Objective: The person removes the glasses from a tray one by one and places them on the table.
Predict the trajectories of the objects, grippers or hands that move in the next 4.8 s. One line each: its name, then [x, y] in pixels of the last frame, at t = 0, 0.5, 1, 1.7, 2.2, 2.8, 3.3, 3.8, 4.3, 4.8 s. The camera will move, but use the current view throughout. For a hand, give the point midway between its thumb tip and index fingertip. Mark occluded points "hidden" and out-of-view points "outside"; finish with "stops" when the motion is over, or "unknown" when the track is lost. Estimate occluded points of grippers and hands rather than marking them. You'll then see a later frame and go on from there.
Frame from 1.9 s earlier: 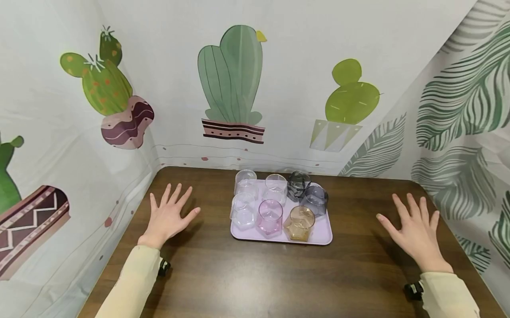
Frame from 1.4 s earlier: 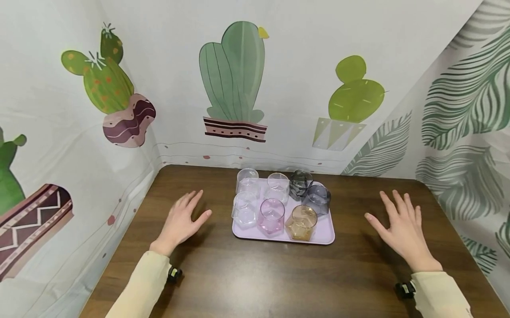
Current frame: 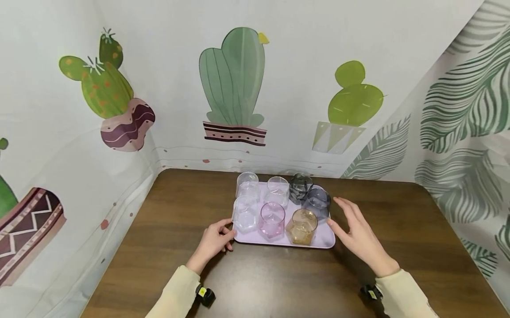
smoky blue-gray glass: [316, 202] [316, 202] [318, 202] [325, 201] [347, 197] [369, 198] [383, 196] [396, 191] [404, 189] [403, 188]
right hand: [334, 211] [332, 209] [323, 200] [330, 197] [353, 193] [374, 193] [390, 192] [406, 187] [414, 185] [414, 185]

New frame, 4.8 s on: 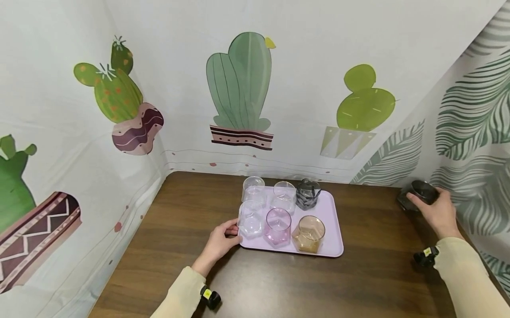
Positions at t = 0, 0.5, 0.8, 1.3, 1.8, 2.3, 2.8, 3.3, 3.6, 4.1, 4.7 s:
amber glass: [309, 233] [309, 233] [309, 233] [309, 233] [309, 233] [309, 233] [309, 233] [309, 233] [309, 233] [311, 234] [332, 227]
right hand: [429, 192] [435, 194] [435, 197] [416, 205] [391, 210] [355, 220] [327, 231] [315, 232] [313, 230] [313, 231] [338, 224]

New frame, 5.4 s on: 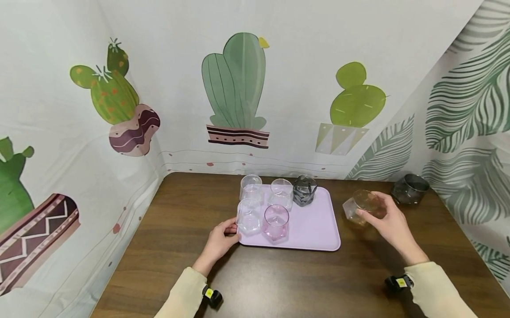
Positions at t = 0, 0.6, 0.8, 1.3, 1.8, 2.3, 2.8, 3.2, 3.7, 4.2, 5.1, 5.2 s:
amber glass: [361, 207] [377, 196] [380, 192] stops
right hand: [367, 204] [385, 189] [387, 185] [390, 183] [390, 182] [396, 185] [394, 193] [383, 200] [366, 206] [344, 211] [307, 219] [303, 219]

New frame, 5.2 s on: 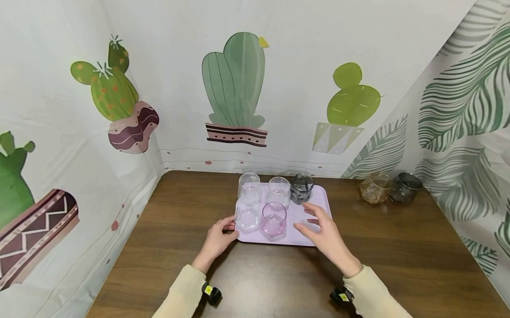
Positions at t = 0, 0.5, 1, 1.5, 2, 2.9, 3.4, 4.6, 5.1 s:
pink glass: [273, 221] [273, 221] [274, 221] [274, 221] [283, 222] [319, 213] [336, 200] [344, 186] [346, 186]
right hand: [300, 216] [288, 217] [279, 218] [277, 217] [286, 218] [325, 209] [343, 198] [352, 183] [354, 183]

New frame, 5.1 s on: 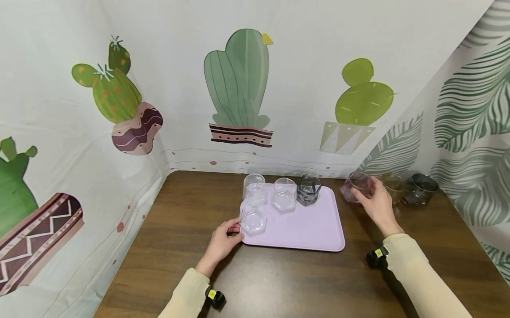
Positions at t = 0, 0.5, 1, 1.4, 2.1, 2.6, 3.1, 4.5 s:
right hand: [364, 184] [365, 186] [369, 186] [370, 190] [345, 192] [326, 190] [316, 187] [315, 190]

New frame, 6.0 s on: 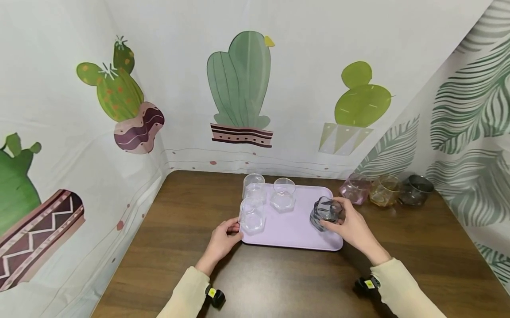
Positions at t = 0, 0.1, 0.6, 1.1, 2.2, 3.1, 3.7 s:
dark green-gray faceted glass: [326, 214] [329, 215] [351, 221] [376, 226] [423, 226] [427, 219] [425, 217]
right hand: [330, 211] [333, 212] [357, 220] [383, 223] [439, 219] [441, 215] [439, 212]

